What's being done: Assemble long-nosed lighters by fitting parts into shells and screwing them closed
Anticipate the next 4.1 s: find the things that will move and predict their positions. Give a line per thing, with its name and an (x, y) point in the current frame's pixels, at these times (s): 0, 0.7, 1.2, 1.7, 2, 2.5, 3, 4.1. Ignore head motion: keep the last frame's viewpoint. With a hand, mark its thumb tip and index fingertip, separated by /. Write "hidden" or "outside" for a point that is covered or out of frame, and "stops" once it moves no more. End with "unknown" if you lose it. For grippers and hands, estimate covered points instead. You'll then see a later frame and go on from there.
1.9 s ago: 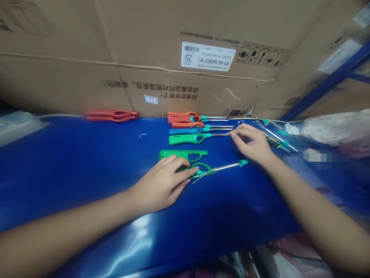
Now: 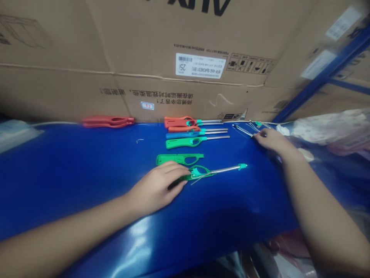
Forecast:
green lighter body with metal nozzle: (199, 174) (198, 174) (198, 173) (194, 174) (189, 177) (191, 178) (193, 177) (194, 176)
clear lighter gas tank: hidden hidden hidden (174, 173) (174, 168) (174, 171) (177, 180) (177, 182)
left hand: (186, 182)/(193, 177) (186, 182)/(194, 178) (185, 178)/(192, 160) (183, 176)/(188, 171) (180, 171)/(185, 164) (181, 174)/(188, 172) (184, 183)/(191, 173) (183, 185)/(191, 175)
right hand: (253, 135)/(255, 137) (252, 135)/(252, 137) (236, 130)/(237, 129) (198, 178)/(193, 162) (198, 183)/(196, 182) (199, 177)/(201, 179) (200, 178)/(198, 179) (201, 174)/(201, 175)

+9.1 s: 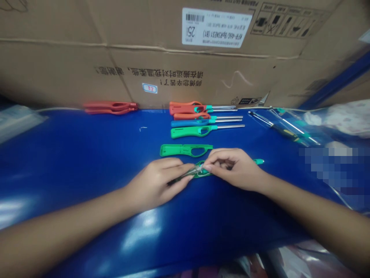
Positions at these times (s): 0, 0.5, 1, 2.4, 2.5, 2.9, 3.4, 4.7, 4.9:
right hand: (205, 168)/(204, 171) (204, 169)/(204, 172) (205, 168)/(203, 170) (203, 168)/(203, 171) (205, 168)/(205, 171) (204, 166)/(203, 169) (205, 167)/(205, 170) (212, 173)/(201, 161) (213, 174)/(202, 161)

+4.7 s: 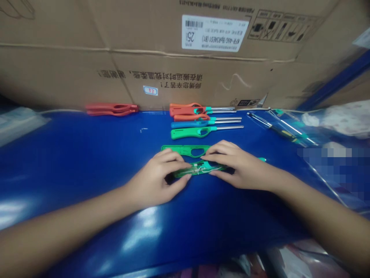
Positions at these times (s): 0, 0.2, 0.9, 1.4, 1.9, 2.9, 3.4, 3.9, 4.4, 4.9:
left hand: (189, 176)/(195, 169) (188, 174)/(195, 170) (189, 173)/(195, 171) (186, 171)/(193, 169) (186, 170)/(192, 168) (185, 170)/(191, 169) (186, 170)/(192, 166) (186, 169)/(193, 165) (182, 168)/(191, 164) (185, 169)/(193, 164)
right hand: (212, 173)/(201, 162) (213, 174)/(201, 162) (212, 183)/(195, 169) (212, 181)/(194, 161) (213, 183)/(193, 167) (212, 181)/(193, 167) (212, 180)/(195, 167) (214, 171)/(201, 161) (215, 164)/(212, 161) (215, 164)/(214, 163)

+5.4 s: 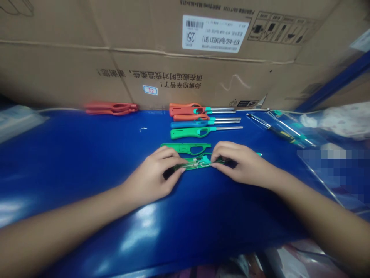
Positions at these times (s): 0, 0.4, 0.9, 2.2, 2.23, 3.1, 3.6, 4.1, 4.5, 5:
left hand: (184, 168)/(191, 165) (183, 170)/(192, 161) (186, 179)/(203, 171) (183, 176)/(197, 167) (183, 175)/(196, 166) (178, 169)/(184, 167) (182, 168)/(186, 164) (186, 169)/(188, 164) (186, 166)/(190, 163) (186, 169)/(189, 167)
right hand: (215, 164)/(213, 164) (214, 162)/(213, 163) (212, 164)/(209, 166) (212, 165)/(211, 167) (212, 165)/(211, 168) (208, 181)/(191, 166) (210, 172)/(197, 164) (210, 169)/(198, 163) (210, 167)/(199, 162) (211, 172)/(196, 166)

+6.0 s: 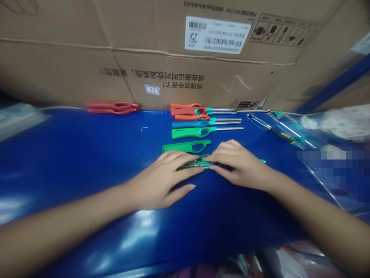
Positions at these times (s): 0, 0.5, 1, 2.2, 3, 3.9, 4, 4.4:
green shell cover half: (187, 147) (187, 146) (204, 147) (193, 161) (193, 161) (192, 165) (192, 164) (194, 161)
left hand: (192, 187)/(205, 171) (193, 186)/(203, 169) (188, 181)/(201, 168) (189, 170)/(191, 161) (186, 170)/(192, 159) (189, 175)/(194, 165) (189, 174)/(193, 165) (189, 171)/(191, 162)
right hand: (212, 167)/(205, 164) (222, 158)/(201, 155) (219, 153)/(219, 152) (207, 169)/(202, 155) (206, 170)/(201, 157) (209, 169)/(208, 167) (209, 168)/(208, 165) (212, 165)/(216, 162)

